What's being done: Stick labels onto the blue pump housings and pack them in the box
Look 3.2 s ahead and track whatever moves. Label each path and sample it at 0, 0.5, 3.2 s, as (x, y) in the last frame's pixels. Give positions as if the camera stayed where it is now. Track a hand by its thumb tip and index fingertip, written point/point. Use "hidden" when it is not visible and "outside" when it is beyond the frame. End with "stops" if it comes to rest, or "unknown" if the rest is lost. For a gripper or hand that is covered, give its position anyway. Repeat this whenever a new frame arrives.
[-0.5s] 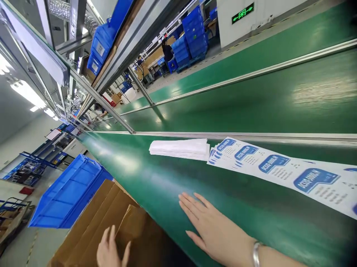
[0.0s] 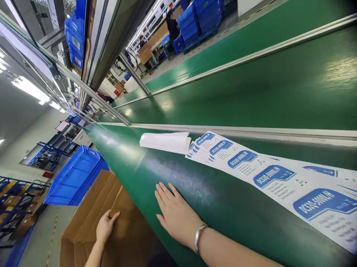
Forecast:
left hand: (119, 212)/(117, 213) (119, 215)/(116, 218) outside
right hand: (157, 216)/(154, 193) (159, 216)/(155, 193) (166, 197)/(160, 175)

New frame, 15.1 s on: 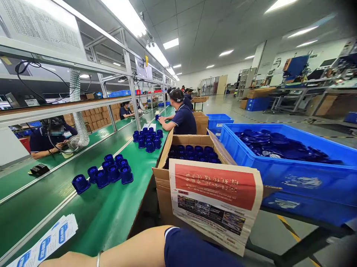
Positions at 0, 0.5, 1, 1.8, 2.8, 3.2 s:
stack of blank white backing sheets: hidden outside outside outside (12, 236) hidden
stack of blue-printed label sheets: (44, 247) (44, 247) outside (28, 251) (31, 250) (43, 238)

